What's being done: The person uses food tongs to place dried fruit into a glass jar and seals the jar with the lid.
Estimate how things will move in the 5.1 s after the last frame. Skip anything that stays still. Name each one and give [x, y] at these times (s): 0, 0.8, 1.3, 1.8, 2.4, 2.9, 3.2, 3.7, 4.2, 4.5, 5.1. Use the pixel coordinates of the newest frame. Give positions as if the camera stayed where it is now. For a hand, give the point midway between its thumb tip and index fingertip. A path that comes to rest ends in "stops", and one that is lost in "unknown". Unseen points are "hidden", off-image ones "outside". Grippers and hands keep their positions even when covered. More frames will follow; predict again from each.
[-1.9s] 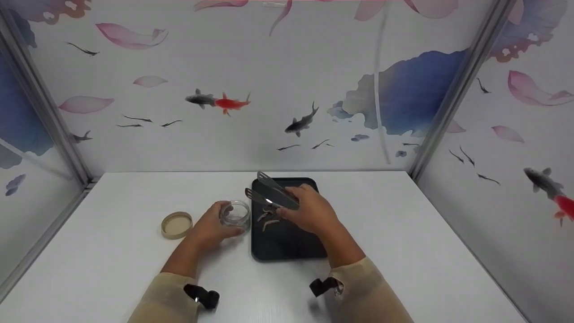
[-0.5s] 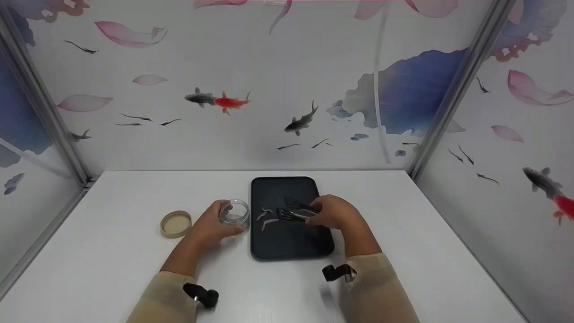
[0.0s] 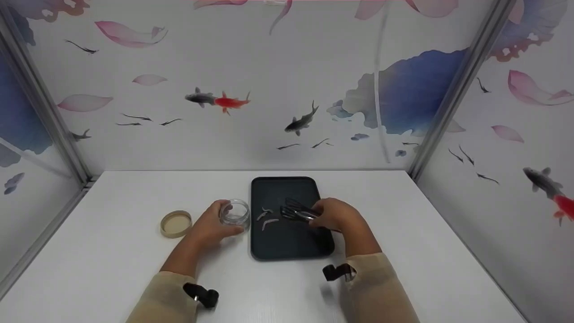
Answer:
metal food tongs: [307, 212] [307, 210] [307, 209] [303, 202] [291, 196] [280, 196] [268, 199] [261, 205] [261, 205] [264, 206] [276, 199]
small dried fruit piece: [280, 211] [281, 209] [281, 207] [279, 198] [265, 190] [251, 188] [240, 191] [229, 197] hidden hidden hidden
right hand: [315, 220] [315, 216] [315, 214] [311, 208] [301, 202] [288, 202] [279, 205] [269, 210] [267, 210] [269, 210] [283, 203]

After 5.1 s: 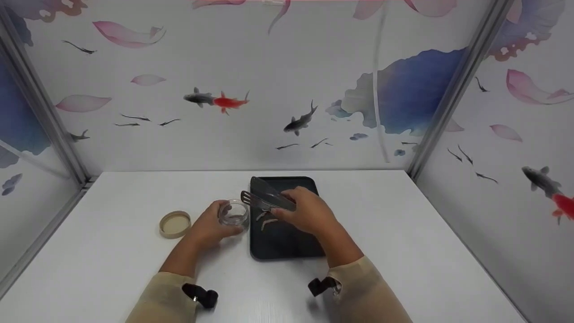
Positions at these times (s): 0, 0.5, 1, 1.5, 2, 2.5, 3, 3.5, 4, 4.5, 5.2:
metal food tongs: [275, 199] [290, 198] [293, 204] [294, 207] [292, 209] [292, 208] [294, 207] [291, 203] [289, 198] [282, 196] [267, 203]
curved dried fruit strip: [266, 211] [266, 211] [266, 211] [266, 211] [265, 208] [266, 205] [267, 204] [266, 199] [263, 193] [254, 189] [235, 197]
right hand: [282, 203] [295, 204] [299, 208] [300, 213] [298, 215] [299, 215] [299, 215] [298, 212] [297, 205] [290, 203] [274, 210]

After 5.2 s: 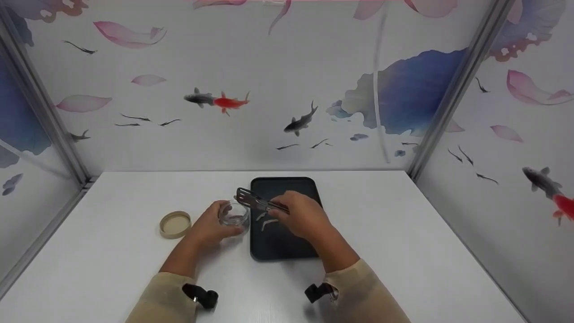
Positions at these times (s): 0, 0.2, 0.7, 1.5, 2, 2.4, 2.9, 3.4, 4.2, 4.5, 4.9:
metal food tongs: [267, 204] [265, 206] [266, 204] [279, 200] [287, 202] [289, 215] [292, 220] [292, 222] [293, 213] [292, 205] [290, 198]
long bent dried fruit strip: [268, 222] [268, 222] [268, 222] [268, 222] [268, 222] [268, 222] [268, 222] [262, 226] [261, 217] [260, 206] [258, 198]
right hand: [274, 210] [272, 211] [272, 208] [286, 204] [293, 209] [298, 220] [301, 224] [301, 226] [302, 220] [302, 214] [300, 208]

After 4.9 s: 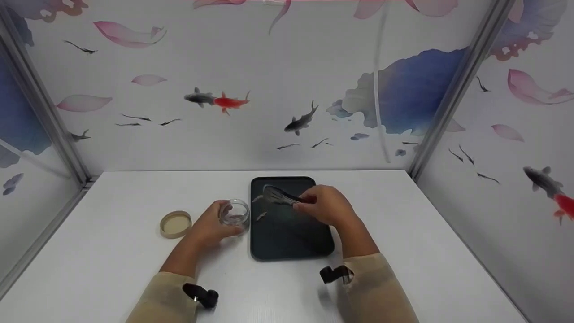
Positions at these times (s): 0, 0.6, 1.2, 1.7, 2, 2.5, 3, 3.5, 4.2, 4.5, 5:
metal food tongs: [291, 197] [274, 199] [264, 205] [265, 203] [266, 202] [273, 198] [283, 201] [285, 213] [284, 215] [284, 214] [281, 202]
long bent dried fruit strip: [258, 197] [240, 196] [230, 200] hidden hidden hidden hidden hidden hidden hidden hidden
short dried fruit strip: [262, 215] [262, 215] [262, 215] [262, 215] [262, 215] [262, 215] [262, 215] [262, 215] [258, 213] [258, 211] [255, 199]
right hand: [301, 208] [283, 207] [273, 213] [271, 208] [273, 207] [282, 202] [289, 207] [291, 217] [293, 221] [292, 219] [290, 213]

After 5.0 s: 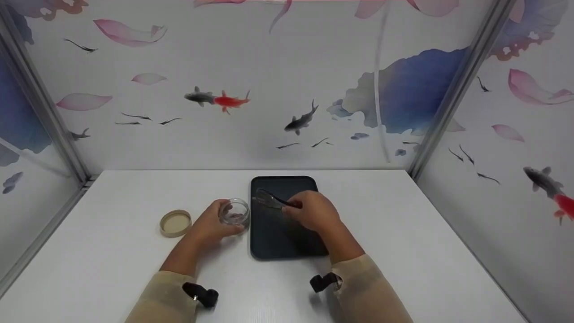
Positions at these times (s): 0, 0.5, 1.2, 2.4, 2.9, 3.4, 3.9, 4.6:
metal food tongs: [281, 202] [277, 199] [262, 205] [264, 200] [273, 194] [301, 186] [332, 182] [355, 198]
short dried fruit strip: [255, 198] [250, 194] [231, 199] hidden hidden hidden hidden hidden
right hand: [290, 213] [286, 208] [270, 211] [271, 205] [281, 198] [306, 189] [336, 186] [358, 198]

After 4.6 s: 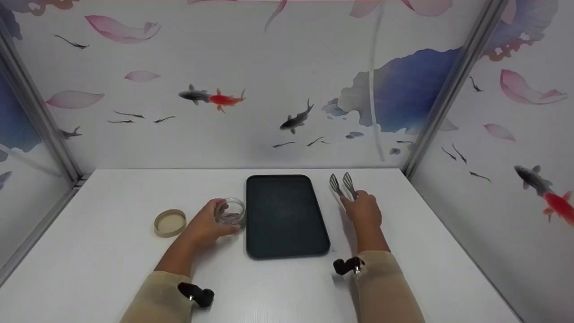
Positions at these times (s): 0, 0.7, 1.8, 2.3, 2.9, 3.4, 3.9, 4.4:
metal food tongs: [351, 196] [352, 202] [354, 208] stops
right hand: [353, 197] [354, 200] [310, 179] [278, 187] [249, 203] [241, 212] [236, 217] [237, 217]

